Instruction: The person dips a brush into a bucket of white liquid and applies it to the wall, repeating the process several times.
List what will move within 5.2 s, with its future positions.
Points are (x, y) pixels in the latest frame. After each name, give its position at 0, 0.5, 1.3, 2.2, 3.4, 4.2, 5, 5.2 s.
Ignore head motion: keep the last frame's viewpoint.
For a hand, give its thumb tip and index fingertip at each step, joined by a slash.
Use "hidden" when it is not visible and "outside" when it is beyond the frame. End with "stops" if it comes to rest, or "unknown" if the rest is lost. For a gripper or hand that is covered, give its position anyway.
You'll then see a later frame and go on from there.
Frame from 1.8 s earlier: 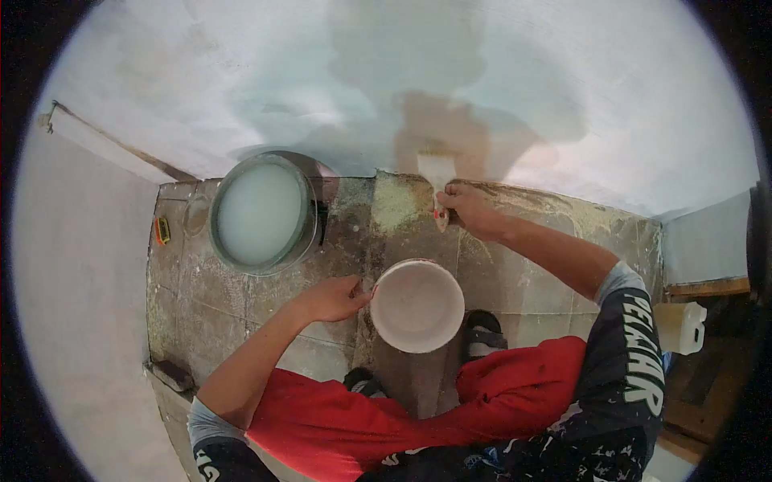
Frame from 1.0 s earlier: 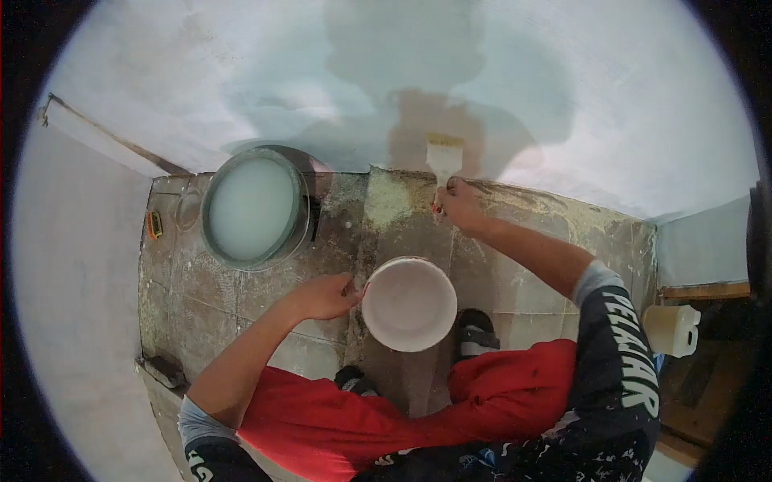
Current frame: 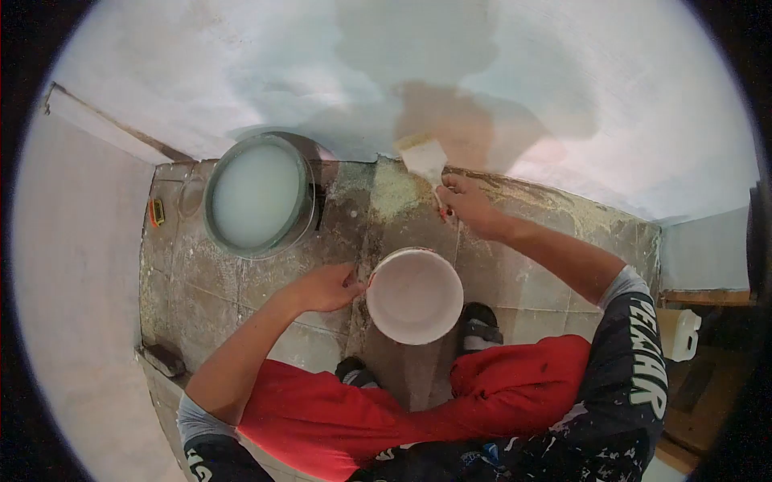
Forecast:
wide paintbrush with pale handle: (429, 170) (434, 274) (404, 295) (400, 275) (411, 284) (414, 293) stops
left hand: (367, 288)/(351, 275) (356, 293)/(352, 287) (360, 294)/(355, 285) (370, 303)/(357, 296) (371, 310)/(360, 304) (372, 309)/(361, 296) stops
right hand: (439, 185)/(435, 192) (467, 261)/(465, 256) (422, 299)/(414, 291) (424, 299)/(418, 291) (427, 304)/(425, 301) (433, 285)/(442, 283) (425, 292)/(426, 288) (429, 294)/(426, 290)

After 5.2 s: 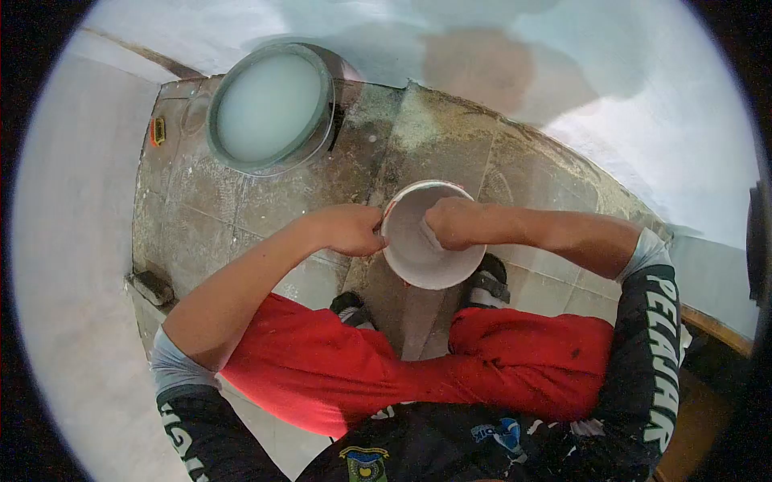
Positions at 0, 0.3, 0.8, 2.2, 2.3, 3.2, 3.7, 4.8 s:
wide paintbrush with pale handle: (431, 231) (429, 230) (413, 218) (474, 221) (475, 231) (560, 176) (561, 163) (564, 163)
left hand: (388, 243)/(374, 227) (388, 242)/(375, 226) (386, 245)/(373, 229) (387, 235)/(373, 224) (389, 236)/(375, 226) (369, 217)/(362, 207) stops
right hand: (449, 235)/(446, 231) (448, 236)/(444, 232) (429, 226)/(428, 222) (512, 214)/(509, 215) (518, 225)/(511, 231) (564, 190)/(558, 193) (563, 176)/(559, 182) (563, 176)/(559, 180)

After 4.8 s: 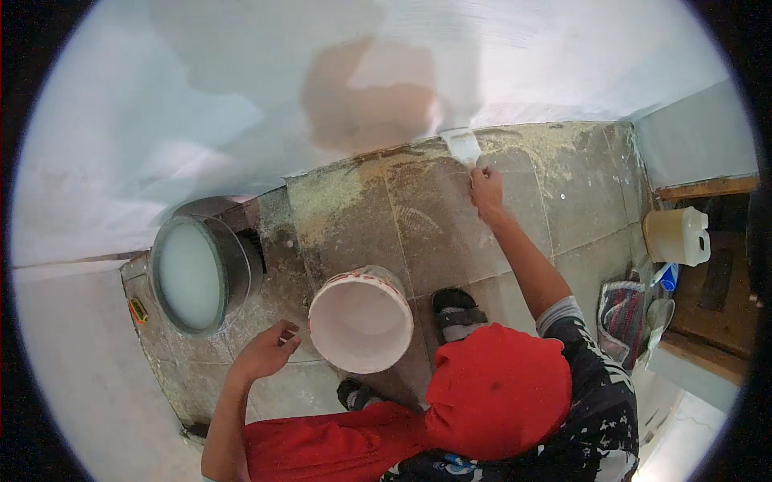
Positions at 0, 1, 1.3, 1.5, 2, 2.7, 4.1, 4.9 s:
wide paintbrush with pale handle: (467, 153) (483, 151) (487, 146) (490, 153) (492, 152) (494, 148) (481, 127) (453, 137)
right hand: (473, 167)/(472, 172) (491, 161)/(490, 169) (498, 163)/(497, 168) (500, 164)/(499, 169) (502, 163)/(501, 170) (502, 162)/(503, 169) (488, 149)/(487, 156) (459, 160)/(460, 167)

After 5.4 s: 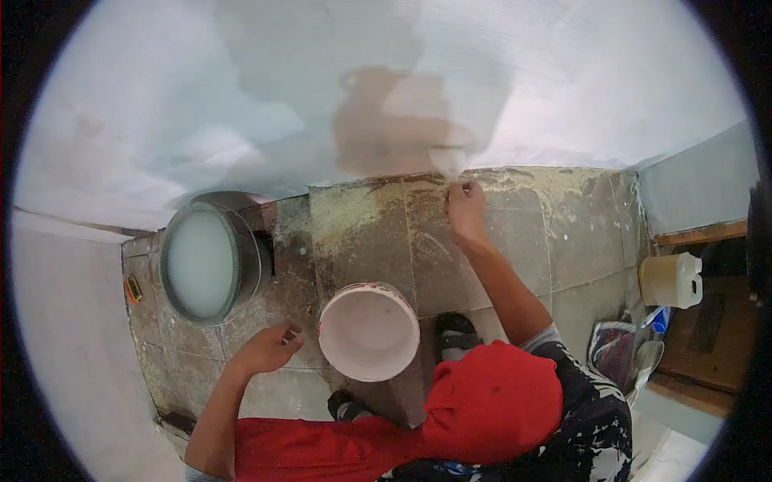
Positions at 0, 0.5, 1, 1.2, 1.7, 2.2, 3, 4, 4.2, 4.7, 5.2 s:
wide paintbrush with pale handle: (451, 167) (430, 188) (421, 177) (407, 200) (405, 191) (407, 168) (401, 161) (377, 189) (371, 198) (414, 172) (436, 175)
right hand: (452, 181)/(454, 186) (430, 200)/(433, 203) (432, 204)/(431, 205) (431, 218)/(428, 221) (410, 206)/(409, 213) (410, 191)/(412, 195) (403, 186)/(406, 189) (380, 201)/(381, 204) (373, 204)/(375, 212) (414, 198)/(416, 203) (441, 190)/(439, 194)

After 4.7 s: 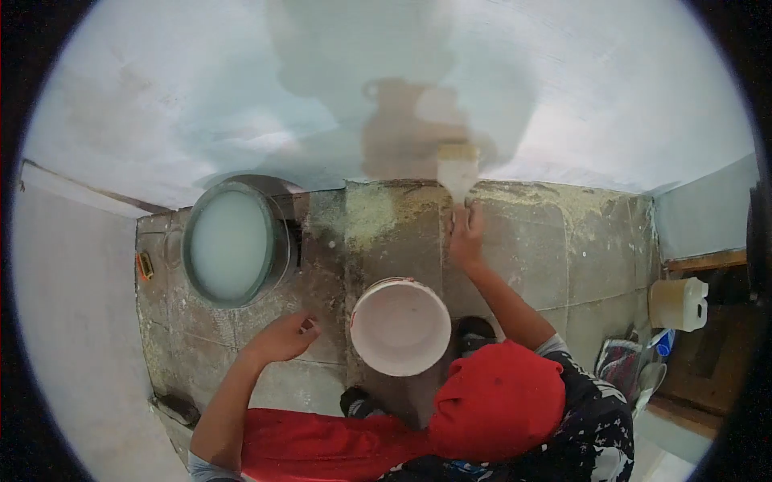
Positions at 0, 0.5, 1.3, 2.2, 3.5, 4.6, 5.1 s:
wide paintbrush with pale handle: (458, 176) (474, 182) (405, 314) (382, 320) (381, 318) (380, 318) (385, 313)
left hand: (320, 328)/(313, 315) (325, 325)/(316, 316) (326, 378)/(321, 373) (323, 371)/(322, 359) (328, 369)/(332, 354) (328, 370)/(326, 358) (335, 364)/(332, 353)
right hand: (456, 201)/(457, 206) (478, 197)/(475, 200) (438, 305)/(430, 290) (409, 325)/(387, 320) (400, 330)/(390, 326) (402, 331)/(390, 325) (402, 326)/(392, 316)

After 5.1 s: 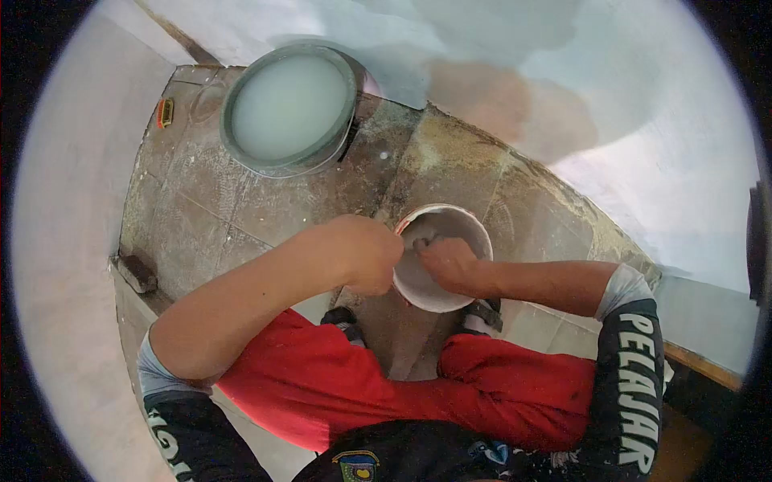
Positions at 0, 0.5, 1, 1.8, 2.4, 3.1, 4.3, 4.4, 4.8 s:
wide paintbrush with pale handle: (423, 241) (420, 253) (467, 265) (477, 139) (391, 125) (392, 117) (391, 109) (386, 105) (394, 107)
left hand: (376, 267)/(372, 254) (374, 265)/(372, 253) (377, 267)/(371, 250) (384, 270)/(371, 256) (363, 244)/(350, 233) (359, 241)/(343, 231) stops
right hand: (435, 260)/(428, 247) (440, 266)/(433, 258) (494, 254)/(504, 261) (490, 161)/(479, 164) (383, 129)/(383, 134) (389, 116)/(387, 119) (387, 107)/(382, 112) (381, 112)/(379, 118) (387, 107)/(390, 112)

